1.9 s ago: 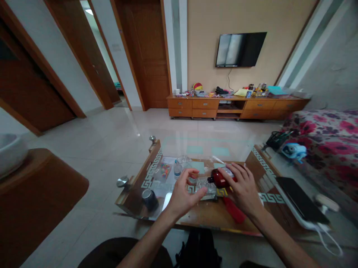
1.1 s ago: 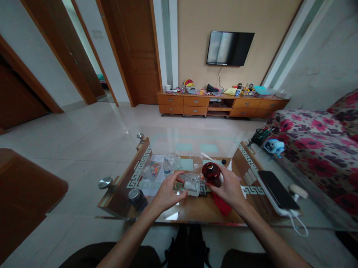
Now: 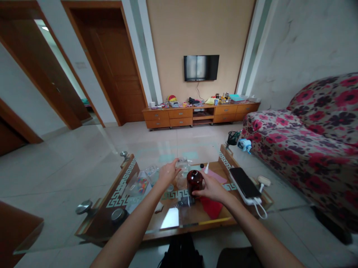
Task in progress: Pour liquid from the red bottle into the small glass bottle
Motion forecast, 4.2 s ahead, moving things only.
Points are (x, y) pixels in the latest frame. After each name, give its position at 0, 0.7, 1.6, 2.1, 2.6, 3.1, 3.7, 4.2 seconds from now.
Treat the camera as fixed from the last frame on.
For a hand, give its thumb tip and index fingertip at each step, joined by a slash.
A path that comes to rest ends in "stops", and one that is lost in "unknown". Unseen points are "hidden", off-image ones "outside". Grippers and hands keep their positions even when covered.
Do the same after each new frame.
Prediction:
red bottle: (195, 182) (192, 181) (184, 180) (179, 180) stops
small square glass bottle: (151, 172) (154, 174) (164, 193) (169, 195) stops
left hand: (182, 169)/(178, 160) (154, 176)/(152, 164) (157, 200)/(155, 182) (160, 206)/(159, 187) stops
right hand: (195, 195)/(193, 175) (190, 191)/(191, 173) (183, 187)/(187, 169) (190, 187)/(182, 172) (191, 187)/(180, 172) stops

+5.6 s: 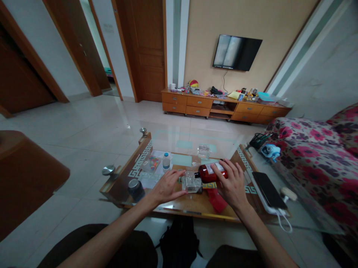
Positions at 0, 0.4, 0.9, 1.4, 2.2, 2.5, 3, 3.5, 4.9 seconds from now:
red bottle: (210, 172) (210, 172) (210, 173) (210, 173) (209, 172) (209, 172) (210, 172) (210, 171) (202, 171)
right hand: (220, 179)/(212, 166) (220, 178)/(213, 165) (220, 179)/(212, 166) (220, 179)/(212, 166) (219, 178)/(211, 166) (219, 177)/(210, 166) (220, 177)/(210, 166) (221, 176)/(210, 166) (215, 175)/(198, 167)

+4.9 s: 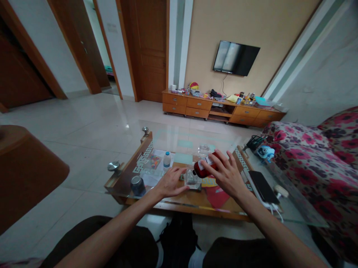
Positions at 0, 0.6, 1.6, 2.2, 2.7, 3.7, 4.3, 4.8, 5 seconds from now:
red bottle: (206, 166) (204, 167) (201, 162) (206, 167) (212, 173) stops
small square glass bottle: (192, 179) (191, 181) (191, 180) (191, 178) (199, 177) (195, 173) (196, 170) (201, 178) (201, 178)
small black bottle cap: hidden hidden hidden hidden (225, 158) (225, 158) (224, 157) (246, 159) (238, 159)
left hand: (189, 188)/(189, 171) (188, 188)/(188, 171) (187, 188)/(188, 171) (187, 187)/(188, 171) (191, 184)/(193, 167) (189, 180)/(191, 164) (189, 178)/(192, 162) (202, 173)/(201, 152) (216, 161)/(214, 143)
right hand: (217, 170)/(203, 162) (215, 170)/(200, 162) (205, 168)/(193, 164) (217, 171)/(205, 160) (213, 183)/(218, 168) (227, 159)/(228, 152) (225, 159)/(223, 156) (243, 161)/(238, 153) (236, 163)/(233, 156)

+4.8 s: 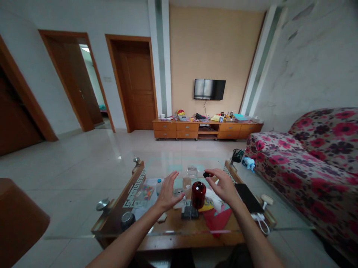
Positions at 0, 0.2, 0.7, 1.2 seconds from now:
small black bottle cap: (206, 175) (203, 175) (197, 182) (199, 180)
left hand: (182, 193)/(179, 174) (189, 180)/(187, 166) (199, 196)/(198, 180) unknown
right hand: (207, 177)/(204, 171) (205, 179)/(202, 173) (200, 185)/(196, 181) (194, 182)/(202, 181)

